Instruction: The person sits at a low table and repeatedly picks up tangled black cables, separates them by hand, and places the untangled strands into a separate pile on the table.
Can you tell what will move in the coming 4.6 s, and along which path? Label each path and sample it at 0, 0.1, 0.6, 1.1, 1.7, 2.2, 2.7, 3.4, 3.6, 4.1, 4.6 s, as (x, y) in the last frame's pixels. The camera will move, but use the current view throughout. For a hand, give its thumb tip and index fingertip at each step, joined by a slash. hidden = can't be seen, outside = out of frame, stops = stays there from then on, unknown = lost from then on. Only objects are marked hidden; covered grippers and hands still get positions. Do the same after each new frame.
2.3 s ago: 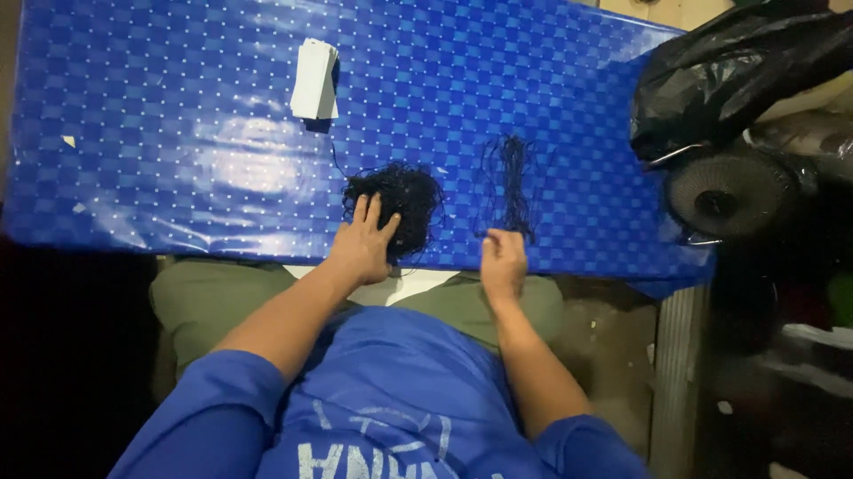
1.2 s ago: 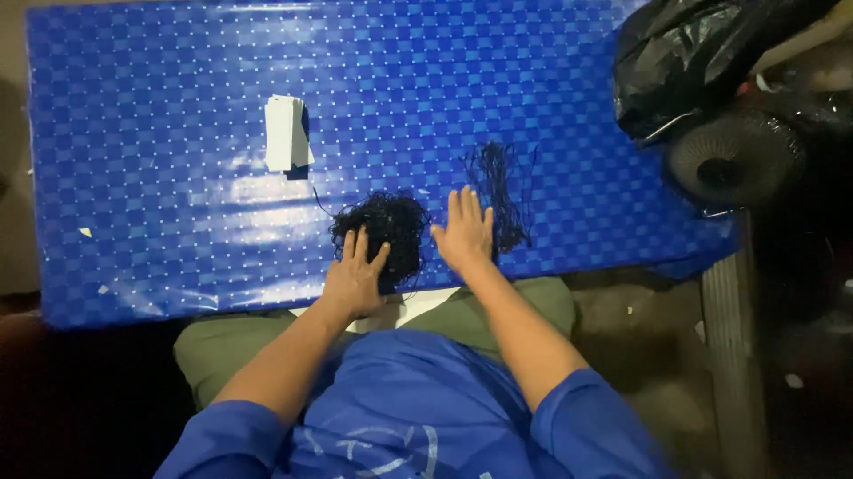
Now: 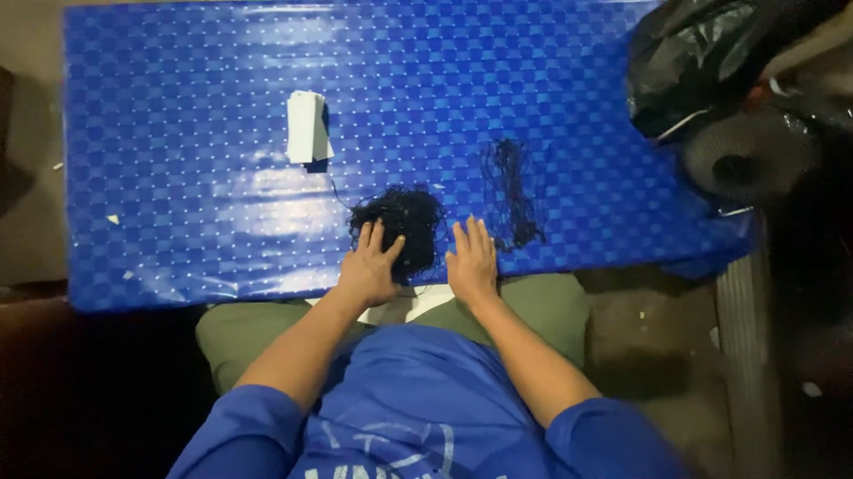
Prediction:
thin black cable strand: hidden hidden hidden hidden hidden hidden (416, 248) (430, 233) (425, 233) (407, 244) (434, 265)
left hand: (398, 290)/(399, 240) (402, 288)/(401, 238) (370, 244)/(380, 221) (369, 273)/(369, 244) (381, 274)/(386, 258) (379, 276)/(380, 257) (379, 254)/(373, 232) (427, 250)/(433, 249) (406, 235)/(417, 238) (410, 240)/(421, 241) (388, 238)/(394, 238)
right hand: (448, 255)/(457, 225) (442, 262)/(446, 236) (444, 267)/(440, 242) (419, 280)/(427, 285) (430, 274)/(437, 255) (423, 274)/(432, 283) (427, 231)/(424, 233) (441, 201)/(443, 202) (440, 226)/(447, 210) (412, 261)/(412, 260) (473, 269)/(472, 266)

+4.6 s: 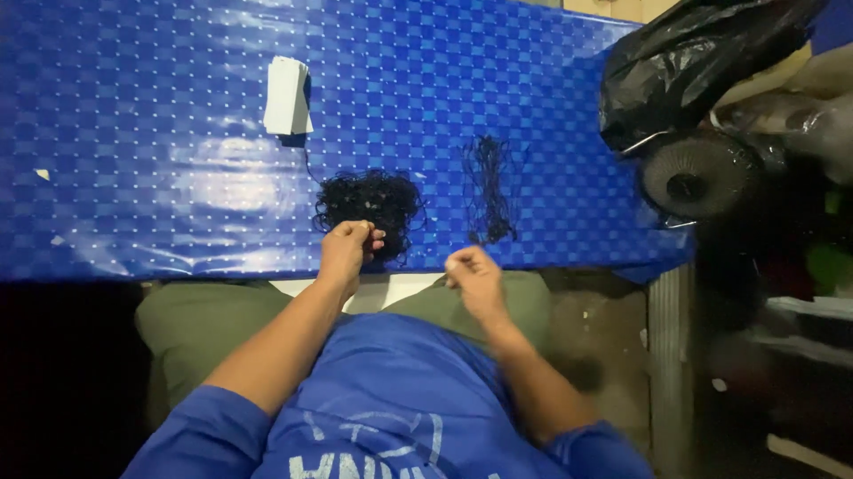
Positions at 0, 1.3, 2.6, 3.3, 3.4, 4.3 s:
thin black cable strand: (412, 255) (512, 211) (515, 218) hidden hidden hidden
left hand: (367, 225)/(373, 225) (372, 282)/(378, 237) (374, 279)/(379, 238) (370, 255)/(377, 227) (357, 238)/(361, 215) (372, 233)/(366, 228)
right hand: (450, 263)/(450, 259) (523, 223)/(525, 223) (526, 237)/(526, 238) (445, 235)/(447, 231) (418, 246)/(421, 241) (413, 247)/(419, 250)

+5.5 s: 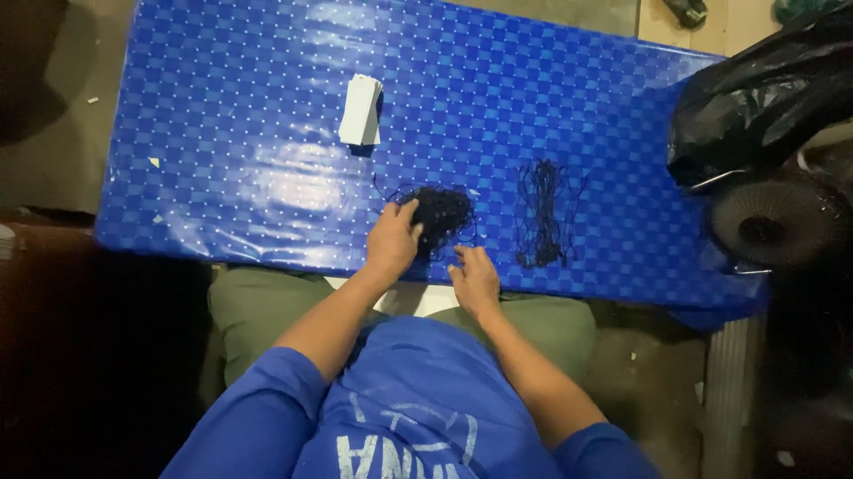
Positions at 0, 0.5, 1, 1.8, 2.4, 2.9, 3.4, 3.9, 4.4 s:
left hand: (419, 228)/(415, 204) (395, 228)/(394, 223) (416, 238)/(424, 202) (426, 237)/(427, 220) (432, 248)/(436, 230) (429, 240)/(429, 223) (428, 259)/(430, 215) (439, 264)/(438, 262) (440, 248)/(444, 245)
right hand: (451, 268)/(455, 251) (451, 268)/(454, 254) (453, 272)/(456, 257) (455, 263)/(458, 252) (449, 243)/(451, 229) (465, 235)/(467, 230) (453, 257)/(453, 248) (466, 245)/(462, 244) (467, 242)/(463, 240)

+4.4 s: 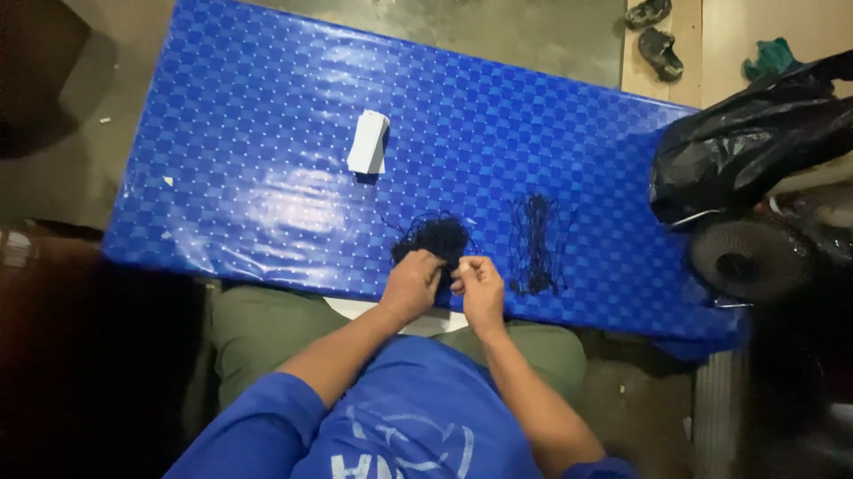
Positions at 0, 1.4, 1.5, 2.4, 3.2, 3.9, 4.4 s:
thin black cable strand: hidden hidden hidden (453, 282) (451, 265) (431, 286) (425, 289)
left hand: (437, 271)/(442, 268) (442, 271)/(444, 266) (440, 270)/(444, 266) (421, 260)/(421, 247) (440, 259)/(426, 270) (426, 262)/(428, 273) (418, 265)/(398, 244)
right hand: (464, 265)/(460, 264) (467, 274)/(468, 268) (467, 275)/(468, 266) (461, 287)/(458, 296) (466, 277)/(464, 268) (438, 300)/(433, 298) (433, 303)/(430, 301)

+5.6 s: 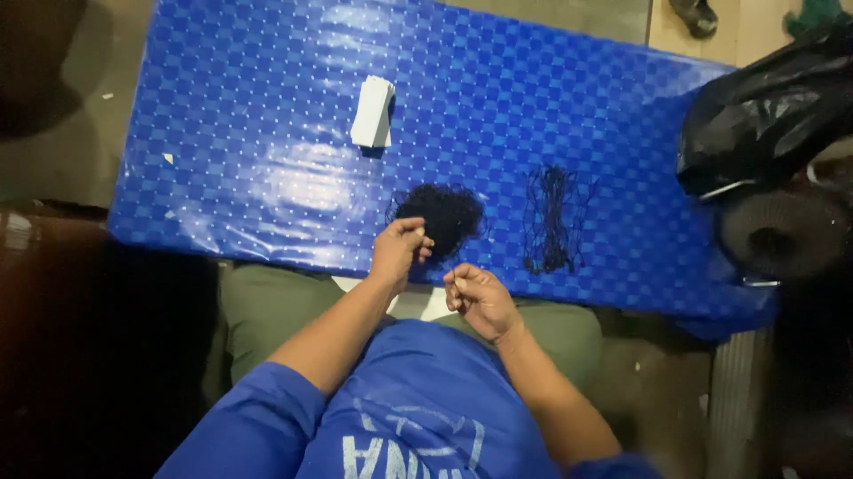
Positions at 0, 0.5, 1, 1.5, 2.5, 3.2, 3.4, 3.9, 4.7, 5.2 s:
left hand: (422, 231)/(421, 222) (405, 233)/(405, 229) (442, 245)/(443, 254) (417, 234)/(418, 238) (426, 222)/(430, 227) (449, 243)/(456, 252) (440, 248)/(445, 254) (426, 239)/(416, 228) (417, 232)/(418, 247) (416, 237)/(412, 248)
right hand: (455, 283)/(448, 278) (468, 269)/(460, 259) (449, 278)/(445, 272) (444, 286)/(440, 281) (453, 266)/(449, 265) (446, 261)/(444, 254) (439, 275)/(438, 270) (442, 281)/(439, 278) (466, 275)/(463, 271) (468, 278)/(463, 274)

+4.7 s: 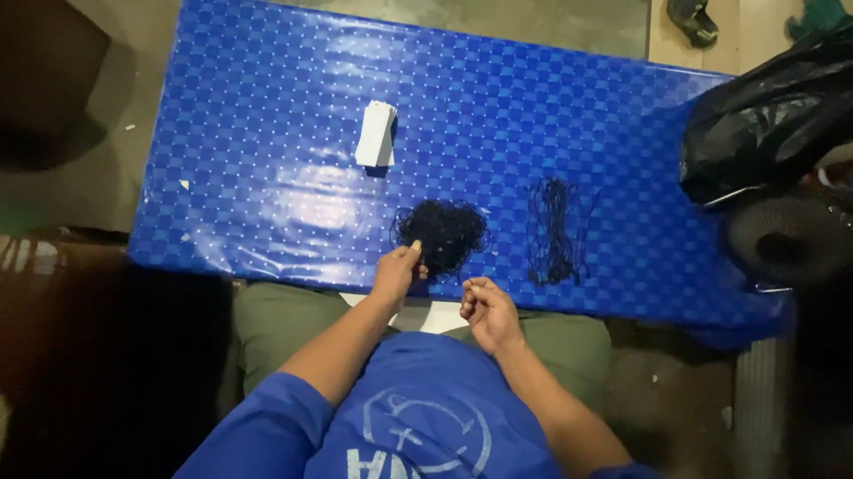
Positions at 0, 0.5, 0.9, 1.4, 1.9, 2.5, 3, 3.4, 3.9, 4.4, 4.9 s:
thin black cable strand: (445, 273) (445, 273) (445, 274) (445, 279) (454, 280) (550, 265) (597, 195) (541, 221) (532, 230) (531, 235) hidden
left hand: (423, 247)/(424, 261) (422, 251)/(418, 263) (415, 247)/(416, 261) (414, 252)/(418, 258) (425, 253)/(426, 258) (427, 280)/(428, 246) (434, 313)/(433, 254) (431, 313)/(433, 256) (425, 307)/(433, 255) (435, 310)/(433, 251) (417, 261)/(405, 228)
right hand: (472, 288)/(468, 284) (473, 291)/(468, 287) (477, 292)/(472, 286) (479, 296)/(473, 291) (489, 293)/(483, 287) (561, 253)/(567, 246) (604, 154)/(609, 144) (548, 232)/(548, 224) (533, 272)/(530, 263) (537, 282)/(537, 272) (446, 259)/(441, 247)

